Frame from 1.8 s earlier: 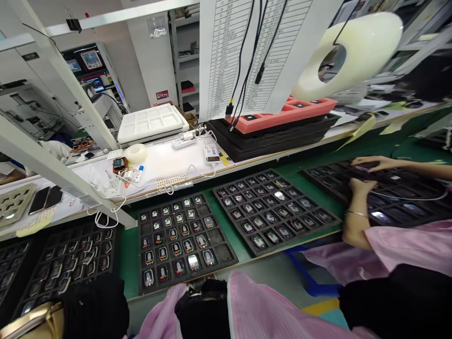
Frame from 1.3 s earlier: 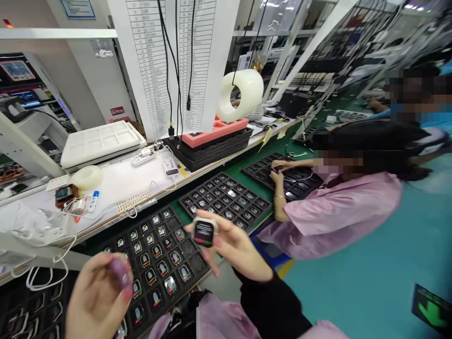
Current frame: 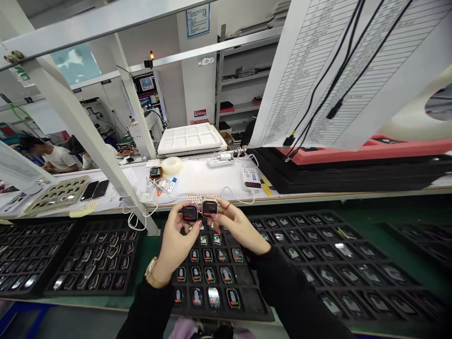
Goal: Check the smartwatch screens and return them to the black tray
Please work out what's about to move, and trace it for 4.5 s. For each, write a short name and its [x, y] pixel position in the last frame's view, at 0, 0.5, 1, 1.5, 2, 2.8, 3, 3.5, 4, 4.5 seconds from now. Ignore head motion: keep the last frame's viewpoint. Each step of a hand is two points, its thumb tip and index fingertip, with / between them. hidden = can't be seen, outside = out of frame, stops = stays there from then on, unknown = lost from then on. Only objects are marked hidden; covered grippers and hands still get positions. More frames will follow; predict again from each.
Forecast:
purple smartwatch: [190, 213] [191, 216] [195, 213] [197, 212] [183, 193] [192, 212] [194, 218] [191, 219] [174, 258] [178, 259]
cream-white smartwatch: [210, 207] [212, 210] [216, 209] [218, 208] [216, 207] [211, 210] [212, 212] [209, 214] [239, 252] [233, 261]
left hand: [200, 222]/[189, 204] [203, 224]/[191, 206] [201, 219]/[194, 203] [203, 219]/[196, 203] [190, 200]/[183, 184] [200, 218]/[192, 202] [200, 224]/[195, 209] [197, 222]/[192, 212] [181, 263]/[174, 252] [183, 264]/[178, 253]
right hand: [211, 214]/[203, 200] [213, 218]/[206, 200] [215, 217]/[210, 199] [217, 214]/[212, 199] [216, 212]/[211, 198] [212, 218]/[209, 199] [213, 216]/[207, 201] [210, 222]/[208, 207] [237, 260]/[237, 246] [233, 269]/[234, 256]

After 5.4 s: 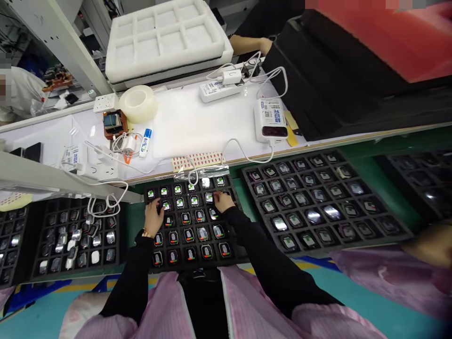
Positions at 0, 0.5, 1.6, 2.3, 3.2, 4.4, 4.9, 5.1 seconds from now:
purple smartwatch: [166, 205] [166, 205] [169, 207] [174, 238] [186, 259] [194, 262] [188, 264] [189, 266]
light-cased smartwatch: [209, 198] [209, 198] [216, 222] [213, 215] hidden hidden hidden hidden
left hand: [162, 207]/[159, 199] [172, 211]/[166, 201] [172, 206]/[168, 200] [171, 240]/[174, 226] [182, 260]/[187, 245] [190, 265]/[191, 242] [182, 264]/[185, 242] [184, 266]/[186, 244]
right hand: [214, 197]/[213, 195] [207, 194]/[209, 195] [219, 217]/[215, 216] [211, 218]/[206, 215] [193, 256]/[191, 251] [201, 263]/[199, 265] [204, 276]/[190, 275] [205, 281]/[192, 284]

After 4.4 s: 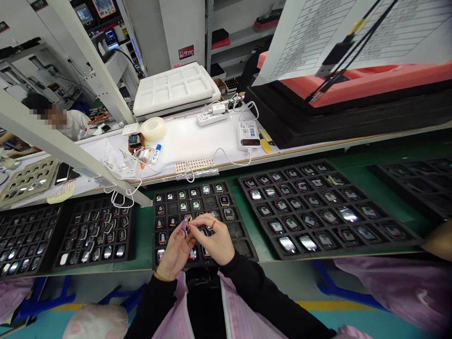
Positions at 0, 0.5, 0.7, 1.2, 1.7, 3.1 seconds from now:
left hand: [183, 229]/[187, 220] [178, 229]/[182, 219] [179, 232]/[183, 221] [178, 235]/[179, 223] [185, 237]/[177, 220] [194, 232]/[188, 215]
right hand: [190, 224]/[189, 226] [191, 232]/[180, 226] [191, 233]/[181, 229] [190, 232]/[180, 227] [213, 217]/[208, 210] [207, 226]/[207, 218]

